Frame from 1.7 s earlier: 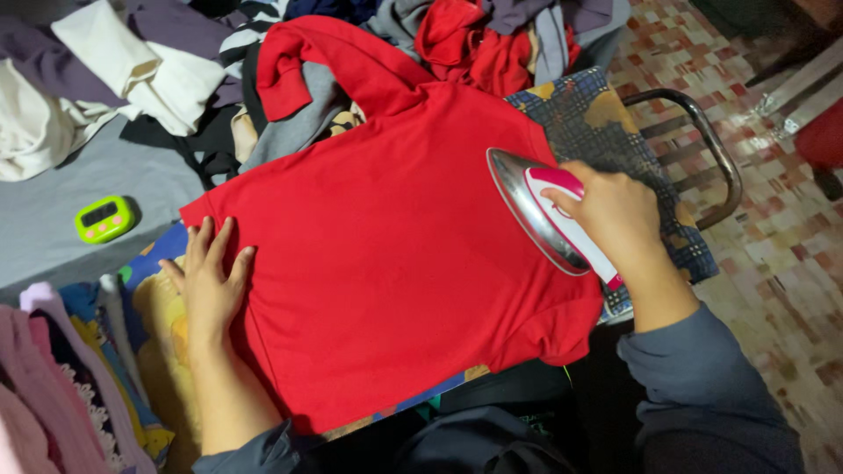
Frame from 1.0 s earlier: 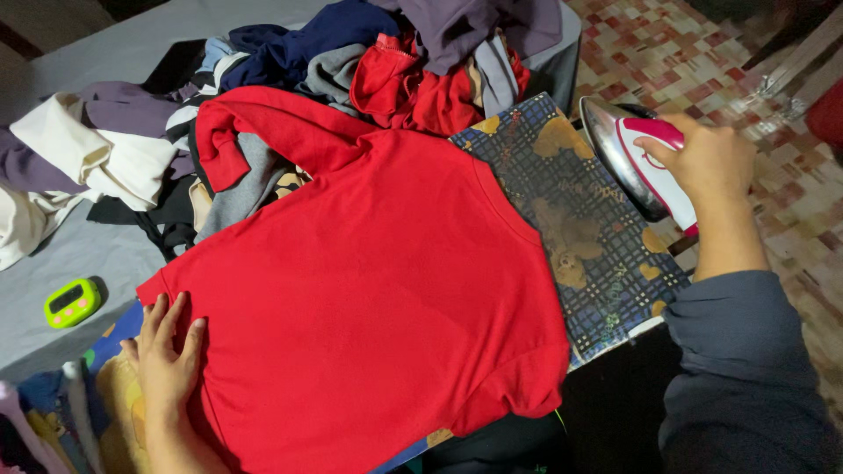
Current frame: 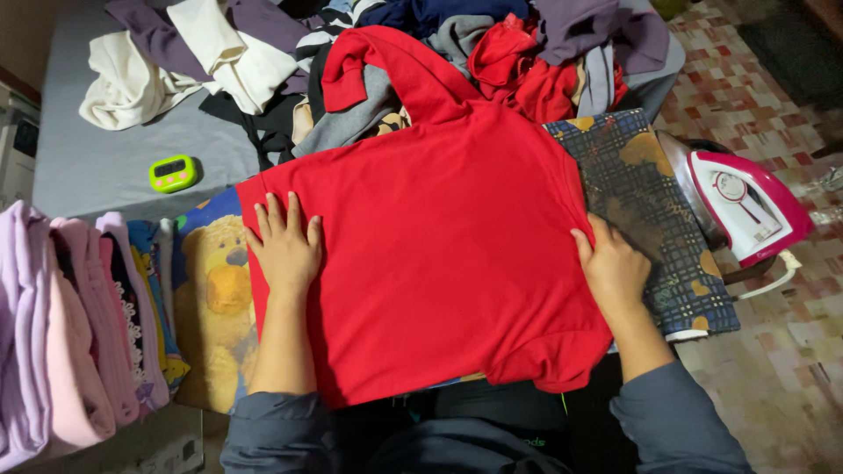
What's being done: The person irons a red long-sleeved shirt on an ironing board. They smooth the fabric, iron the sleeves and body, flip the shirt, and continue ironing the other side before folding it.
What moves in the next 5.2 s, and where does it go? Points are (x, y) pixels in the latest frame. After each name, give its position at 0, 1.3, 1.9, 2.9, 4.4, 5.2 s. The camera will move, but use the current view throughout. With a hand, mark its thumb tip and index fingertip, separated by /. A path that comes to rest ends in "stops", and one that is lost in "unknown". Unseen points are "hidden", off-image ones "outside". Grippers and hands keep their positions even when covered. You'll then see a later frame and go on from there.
pink and white iron: (738, 204) (738, 204) (738, 204) (738, 204) (380, 310) (309, 276)
red long-sleeved shirt: (428, 250) (442, 289) (438, 285) (442, 279) (437, 268) (437, 268)
left hand: (316, 221)/(290, 196) (283, 234)/(269, 234) (283, 220)/(267, 220) (281, 217)/(265, 211) (258, 221)/(250, 221) (266, 233)/(275, 229)
right hand: (575, 232)/(591, 218) (533, 159)/(545, 154) (550, 143)/(564, 146) (537, 200)/(558, 154) (373, 312)/(361, 269) (276, 266)/(267, 237)

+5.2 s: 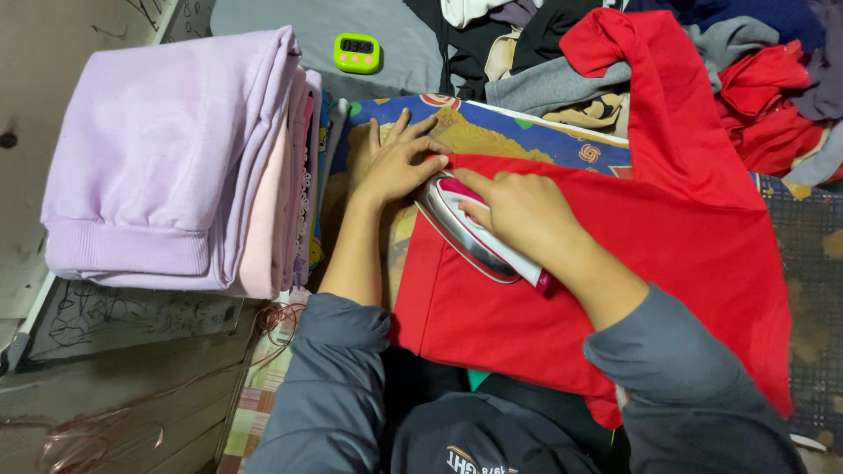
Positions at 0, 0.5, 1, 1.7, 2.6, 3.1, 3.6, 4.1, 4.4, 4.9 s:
pink and white iron: (477, 229) (479, 307) (535, 182) (567, 328) (650, 322) (750, 279) (778, 284) (766, 394) (781, 313) (788, 282)
left hand: (439, 158)/(443, 156) (438, 155)/(426, 152) (435, 146)/(424, 148) (419, 132)/(409, 123) (469, 155)/(456, 150) (481, 164)/(464, 150) (482, 164)/(464, 148) (480, 161)/(462, 146) (479, 161)/(462, 146) (471, 156)/(460, 147)
right hand: (463, 206)/(464, 171) (468, 319)/(456, 282) (523, 160)/(528, 122) (576, 335)/(567, 287) (657, 304)/(664, 269) (764, 259)/(786, 232) (798, 247)/(815, 236) (785, 371)/(814, 355) (809, 279)/(836, 266) (809, 242)/(828, 225)

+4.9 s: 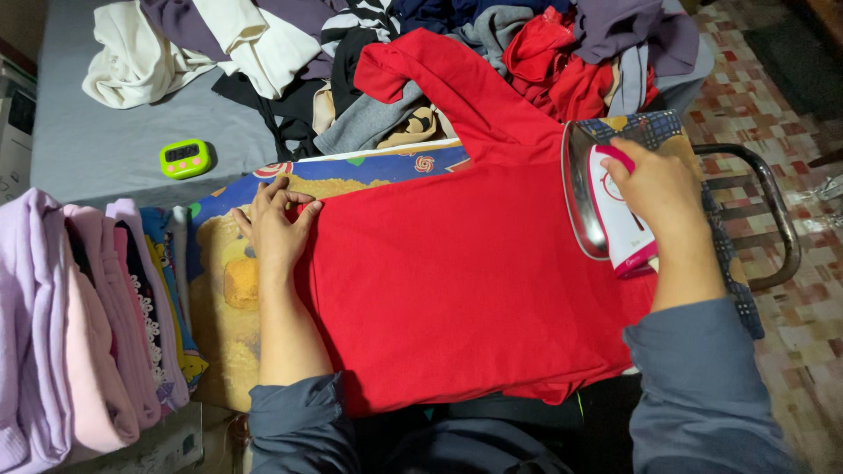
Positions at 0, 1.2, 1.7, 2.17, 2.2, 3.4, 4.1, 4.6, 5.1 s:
pink and white iron: (609, 200) (510, 216) (502, 329) (457, 257) (453, 250) (631, 195) (643, 316) (599, 204) (598, 235)
right hand: (604, 163)/(615, 142) (500, 204)/(496, 166) (521, 349)/(497, 300) (452, 248)/(446, 207) (444, 237)/(440, 198) (632, 162)/(654, 142) (644, 295)/(666, 265) (594, 170)/(612, 147) (591, 211)/(587, 184)

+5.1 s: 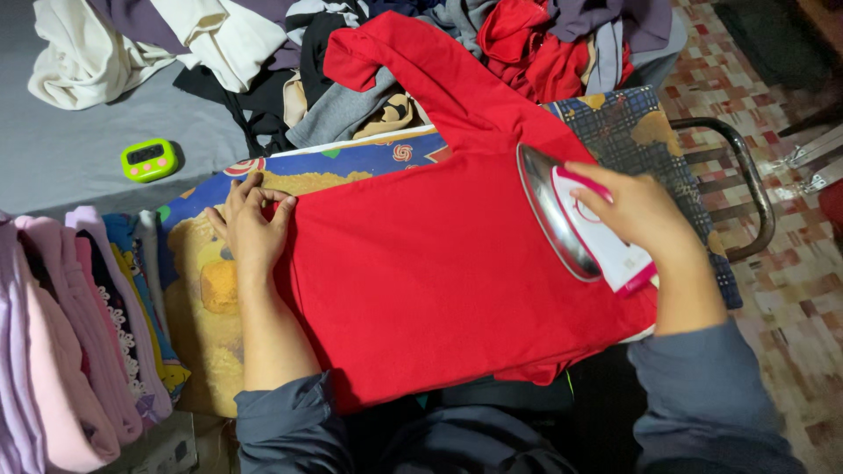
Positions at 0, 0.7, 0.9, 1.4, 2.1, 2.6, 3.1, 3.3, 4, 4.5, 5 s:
pink and white iron: (582, 219) (497, 235) (452, 202) (444, 298) (357, 251) (372, 275) (563, 216) (582, 179) (623, 302) (602, 182) (600, 202)
left hand: (293, 202)/(285, 202) (288, 205)/(282, 206) (285, 206)/(279, 207) (284, 207)/(277, 209) (270, 198)/(270, 200) (293, 205)/(255, 181) (296, 206)/(277, 195) (295, 204)/(283, 205) stops
right hand: (575, 194)/(570, 167) (490, 222)/(481, 183) (441, 189)/(436, 155) (443, 299)/(420, 266) (338, 238)/(333, 204) (361, 265)/(357, 231) (557, 197)/(566, 164) (577, 149)/(590, 121) (624, 287)/(636, 250) (601, 151)/(616, 124) (600, 177)/(611, 149)

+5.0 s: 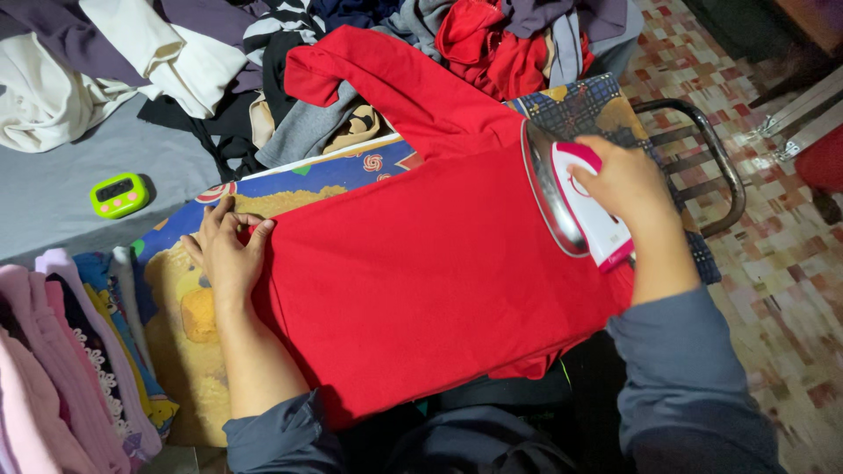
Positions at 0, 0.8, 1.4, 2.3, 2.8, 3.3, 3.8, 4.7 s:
pink and white iron: (574, 195) (574, 220) (536, 172) (484, 197) (490, 212) (525, 288) (414, 223) (468, 286)
left hand: (272, 224)/(260, 226) (271, 224)/(260, 227) (270, 225)/(259, 227) (268, 228)/(259, 231) (264, 229)/(255, 231) (263, 230)/(253, 233) (260, 234)/(250, 236) (248, 237)/(236, 242)
right hand: (571, 171)/(579, 142) (569, 203)/(576, 167) (528, 154)/(529, 121) (473, 175)/(475, 139) (480, 193)/(481, 158) (520, 279)/(514, 238) (402, 210)/(389, 175) (464, 283)/(449, 245)

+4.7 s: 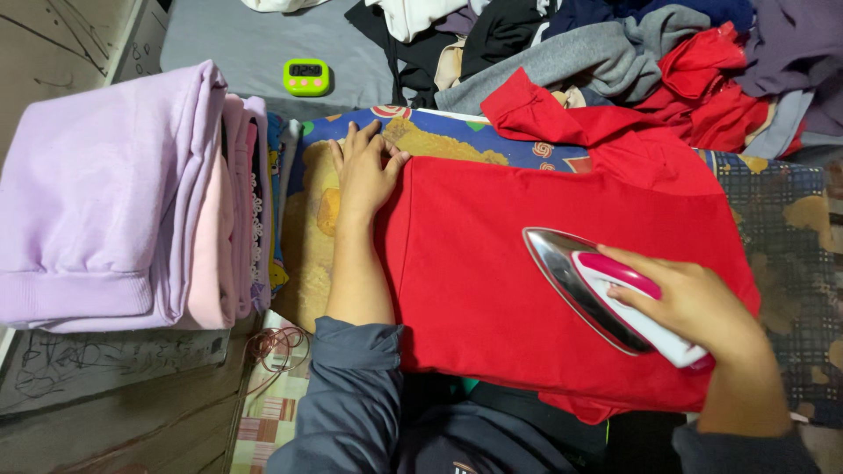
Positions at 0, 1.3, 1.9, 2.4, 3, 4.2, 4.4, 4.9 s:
pink and white iron: (609, 294) (628, 301) (782, 252) (797, 359) outside outside stops
red long-sleeved shirt: (566, 274) (566, 274) (566, 274) (566, 274) (566, 274) (560, 285) (569, 282) (557, 306)
left hand: (406, 156)/(393, 155) (397, 153)/(388, 152) (398, 151)/(389, 151) (391, 150)/(384, 151) (383, 159)/(372, 161) (419, 186)/(404, 172) (425, 195)/(412, 163) (421, 199)/(409, 160)
right hand: (608, 290)/(606, 248) (623, 292)/(629, 251) (772, 227)/(796, 201) (789, 344)/(820, 313) outside (624, 139)/(625, 133) (731, 194)/(737, 179) (719, 410)/(697, 390)

